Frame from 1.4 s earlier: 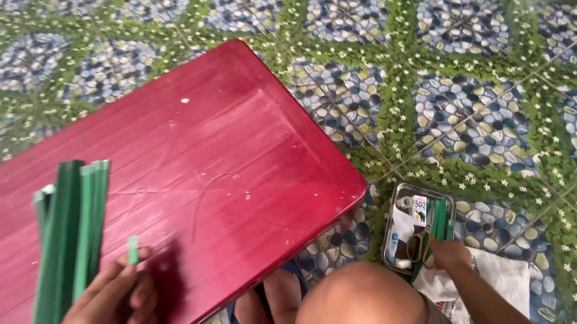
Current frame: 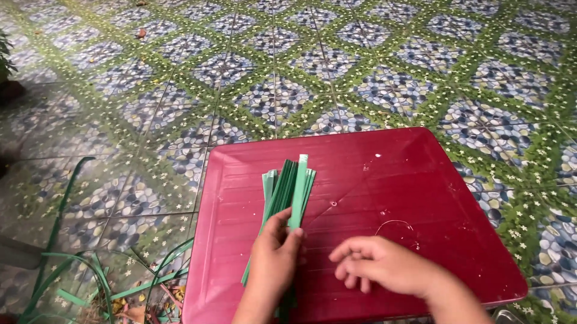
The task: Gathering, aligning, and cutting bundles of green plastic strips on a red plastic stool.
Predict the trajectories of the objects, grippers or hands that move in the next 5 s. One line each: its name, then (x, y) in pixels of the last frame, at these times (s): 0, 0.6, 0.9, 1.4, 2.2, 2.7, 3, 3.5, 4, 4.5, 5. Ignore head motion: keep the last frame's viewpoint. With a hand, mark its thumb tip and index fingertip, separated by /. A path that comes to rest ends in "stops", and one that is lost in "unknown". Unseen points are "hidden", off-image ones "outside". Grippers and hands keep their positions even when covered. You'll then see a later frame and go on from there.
single green plastic strip: (295, 225) (291, 223) (285, 224) (279, 217) (196, 229) (196, 234) (246, 217) (319, 238) (323, 238) (347, 229) (349, 226)
bundle of green plastic strips: (278, 214) (278, 214) (278, 214) (278, 214) (278, 214) (278, 214) (278, 214) (278, 214) (278, 214) (279, 241) (276, 245)
red plastic stool: (347, 221) (347, 221) (347, 221) (347, 221) (349, 222) (350, 230) stops
left hand: (300, 231)/(294, 212) (291, 229)/(291, 214) (285, 224)/(283, 212) (278, 224)/(277, 210) (215, 230)/(202, 253) (216, 241)/(198, 259) (246, 223)/(265, 214) (326, 247)/(329, 228) (320, 242)/(314, 211) (275, 258)/(256, 232) (271, 270)/(265, 259)
right hand: (348, 268)/(334, 265) (362, 249)/(345, 237) (393, 218)/(384, 196) (398, 202)/(393, 190) (474, 195)/(491, 217) (465, 204)/(492, 221) (399, 203)/(391, 198) (325, 265)/(326, 271) (325, 257)/(325, 258) (345, 232)/(340, 231) (346, 229)/(342, 228)

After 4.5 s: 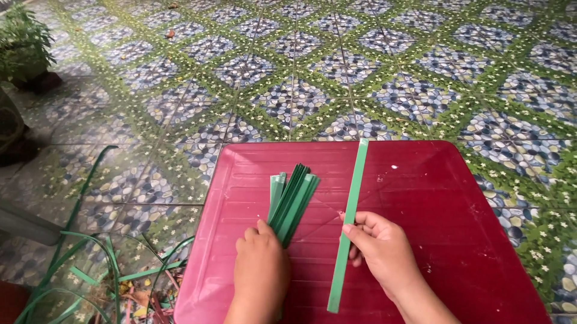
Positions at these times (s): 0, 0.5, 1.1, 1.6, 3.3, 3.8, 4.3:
single green plastic strip: (348, 225) (350, 222) (350, 222) (373, 198) hidden hidden hidden
bundle of green plastic strips: (280, 234) (277, 238) (282, 237) (289, 198) (302, 218) (304, 225) (325, 237)
left hand: (275, 251)/(258, 222) (269, 261)/(264, 249) (271, 260)/(268, 248) (294, 223)/(283, 219) (340, 237)/(325, 247) (353, 244)/(319, 259) (356, 248)/(339, 250)
right hand: (345, 227)/(340, 226) (347, 225)/(343, 224) (347, 224)/(343, 225) (362, 214)/(358, 207) (312, 266)/(297, 234) unknown

